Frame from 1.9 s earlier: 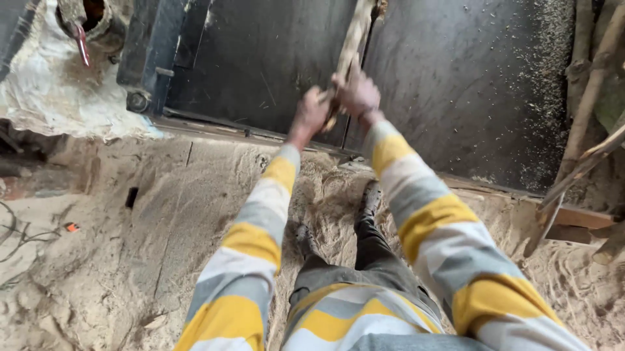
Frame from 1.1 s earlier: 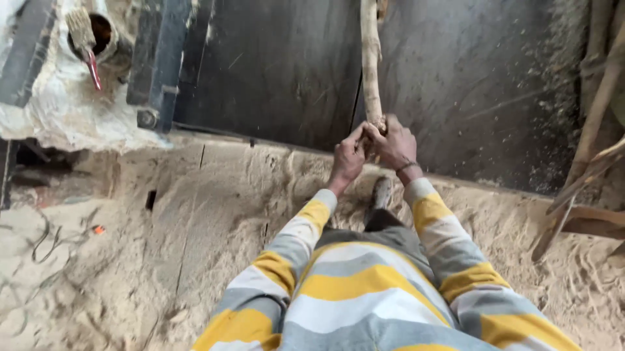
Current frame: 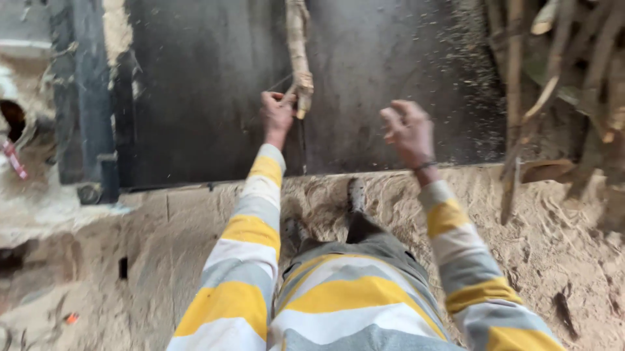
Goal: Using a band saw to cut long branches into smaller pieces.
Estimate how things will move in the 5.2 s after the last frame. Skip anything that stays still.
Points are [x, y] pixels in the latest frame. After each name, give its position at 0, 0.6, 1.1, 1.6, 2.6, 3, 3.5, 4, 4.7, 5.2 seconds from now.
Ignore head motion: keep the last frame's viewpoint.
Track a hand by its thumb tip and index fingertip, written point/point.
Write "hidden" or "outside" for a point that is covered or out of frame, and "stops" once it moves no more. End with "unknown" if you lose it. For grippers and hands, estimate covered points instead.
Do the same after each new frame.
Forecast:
pale branch with forked end: [298, 54] [290, 26] [290, 26] [290, 26] hidden hidden hidden hidden hidden hidden
long thin curved branch: hidden hidden outside [444, 141] [270, 173] [238, 252] [291, 189] [328, 102] [278, 102] [275, 101]
left hand: [293, 96]/[279, 97] [284, 201]/[279, 206] [290, 221]/[287, 223] [337, 283]/[332, 252] [209, 326]/[206, 309] outside [361, 288]/[352, 273] [360, 204]/[360, 202] [272, 215]/[271, 200] [264, 205]/[255, 204]
right hand: [385, 109]/[391, 100] outside [505, 41]/[523, 19] [403, 238]/[406, 216] [244, 227]/[241, 224] [212, 292]/[213, 294] [305, 234]/[309, 204] [325, 133]/[341, 105] [263, 188]/[279, 153] [257, 188]/[274, 154]

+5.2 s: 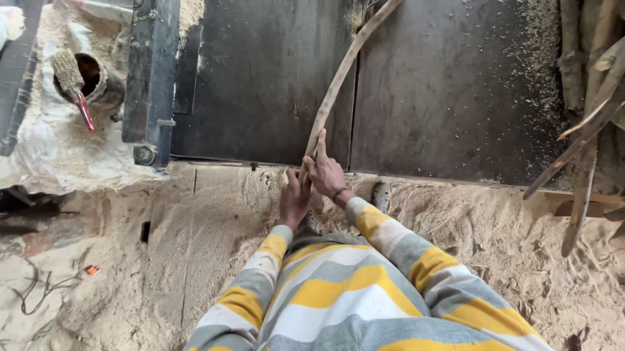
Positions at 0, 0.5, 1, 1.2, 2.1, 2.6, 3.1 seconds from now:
long thin curved branch: [339, 78] [338, 89] [335, 69] [339, 70] [368, 47] outside outside
left hand: [309, 176]/[299, 174] [316, 182]/[304, 179] [331, 137]/[316, 137] [346, 129]/[342, 123] [375, 82]/[370, 82] [444, 63]/[438, 67] [378, 185]/[369, 161]
right hand: [306, 158]/[328, 128] [311, 160]/[333, 130] [317, 117]/[338, 93] [340, 122]/[355, 100] [375, 100]/[386, 82] outside [598, 25]/[589, 27]

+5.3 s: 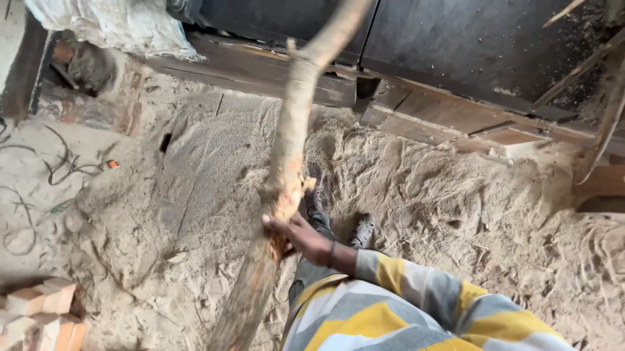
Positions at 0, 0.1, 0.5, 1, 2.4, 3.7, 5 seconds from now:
thick knotted log: [285, 180] [289, 177] [349, 93] [392, 62] [381, 54] outside outside
right hand: [271, 218]/[270, 225] [282, 196]/[282, 195] [349, 155]/[355, 138] [396, 144]/[422, 117] [349, 131]/[394, 104] [367, 20]/outside outside

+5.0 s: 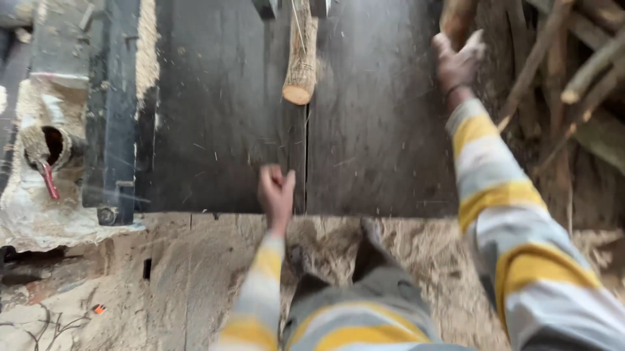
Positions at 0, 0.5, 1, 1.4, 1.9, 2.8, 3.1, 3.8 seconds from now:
short bent log: [457, 20] [387, 88] [297, 180] [296, 148] [298, 86] [308, 66] [287, 41] hidden
split log half: hidden hidden hidden hidden [394, 27] [394, 27] [376, 9] [354, 163]
left hand: [292, 175]/[281, 174] [324, 249]/[313, 235] [329, 235]/[326, 228] [326, 207]/[315, 191] [318, 141]/[307, 127] [317, 116]/[303, 109] [288, 224]/[277, 208] [334, 276]/[308, 239]
right hand: [438, 42]/[475, 31] [379, 150]/[418, 113] [318, 241]/[336, 204] [310, 212]/[331, 176] [312, 146]/[326, 111] [317, 108]/[331, 86] [357, 37]/[377, 7] [344, 223]/[374, 189]

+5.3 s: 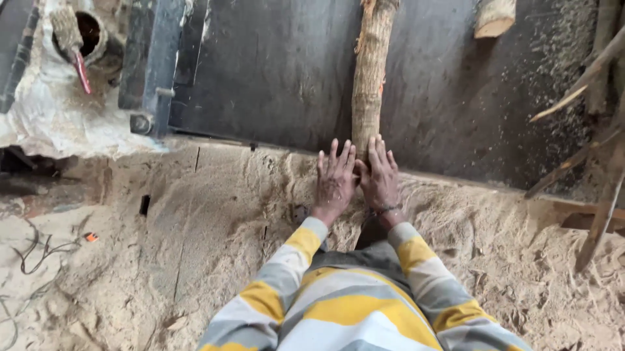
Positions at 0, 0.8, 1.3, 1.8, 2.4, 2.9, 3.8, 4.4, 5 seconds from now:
split log half: [370, 78] [362, 26] hidden hidden hidden hidden hidden hidden hidden
split log half: [495, 18] [481, 1] [428, 54] [354, 127] [375, 46] outside outside hidden hidden
long pale crooked branch: hidden hidden hidden hidden hidden hidden [459, 156] [300, 230] [291, 216]
left hand: [357, 173]/[352, 146] [347, 112]/[327, 86] [364, 177]/[350, 143] [322, 245]/[312, 212] [368, 105]/[346, 84] [328, 157]/[316, 157] [371, 260]/[371, 228] [263, 345]/[261, 312] [249, 324]/[252, 295]
right hand: [358, 160]/[375, 136] [438, 41]/[451, 27] [396, 112]/[423, 80] [320, 228]/[343, 197] [471, 147]/[492, 133] outside [397, 203]/[391, 206] [292, 255]/[291, 260] [284, 237]/[283, 240]

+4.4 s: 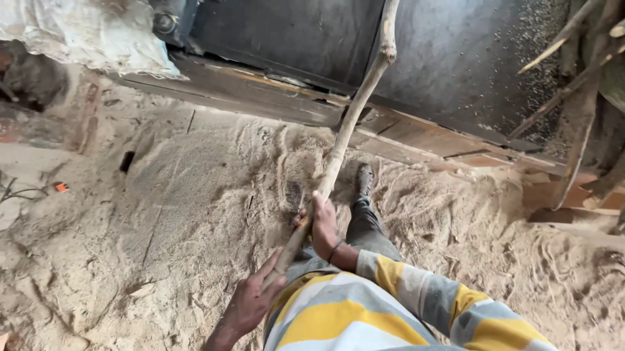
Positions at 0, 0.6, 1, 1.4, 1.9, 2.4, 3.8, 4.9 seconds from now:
long pale crooked branch: [346, 132] [337, 118] [338, 79] [364, 23] outside outside outside hidden
rough brown branch: hidden hidden hidden hidden hidden hidden outside [368, 115]
left hand: [283, 277]/[279, 250] [271, 250]/[272, 230] [275, 179]/[276, 162] [320, 103]/[317, 96] [349, 29]/[346, 29] [386, 58]/[391, 47] [387, 116]/[377, 101] [303, 250]/[299, 244]
right hand: [317, 192]/[313, 201] [310, 172]/[307, 178] [317, 111]/[314, 118] [349, 40]/[345, 52] [356, 15]/[363, 11] [393, 36]/[402, 19] outside [311, 190]/[314, 198]

